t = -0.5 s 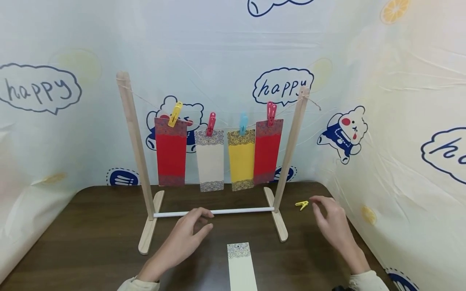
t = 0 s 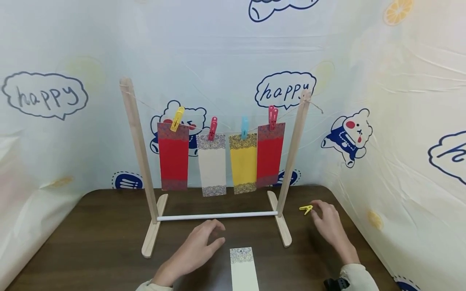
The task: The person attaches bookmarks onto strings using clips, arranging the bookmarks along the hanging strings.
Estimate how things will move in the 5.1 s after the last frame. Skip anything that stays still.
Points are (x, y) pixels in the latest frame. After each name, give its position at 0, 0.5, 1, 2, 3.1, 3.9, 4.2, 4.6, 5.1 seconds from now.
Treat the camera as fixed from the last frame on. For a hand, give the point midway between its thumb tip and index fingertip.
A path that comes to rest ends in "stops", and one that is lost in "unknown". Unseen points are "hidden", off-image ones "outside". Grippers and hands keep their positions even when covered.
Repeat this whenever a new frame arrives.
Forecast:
cream bookmark with patterned ends: (244, 272) (244, 272) (244, 272) outside (245, 290) (200, 235) (184, 222) (155, 203) (120, 181)
yellow clothespin: (306, 209) (306, 209) (306, 209) (307, 213) (310, 214) (306, 206) (308, 198) (303, 190) (268, 175)
left hand: (219, 236) (231, 255) (236, 271) (228, 276) (235, 259) (195, 208) (178, 196) (142, 179) (112, 149)
right hand: (305, 207) (301, 210) (298, 217) (300, 215) (303, 220) (304, 207) (305, 198) (300, 193) (271, 176)

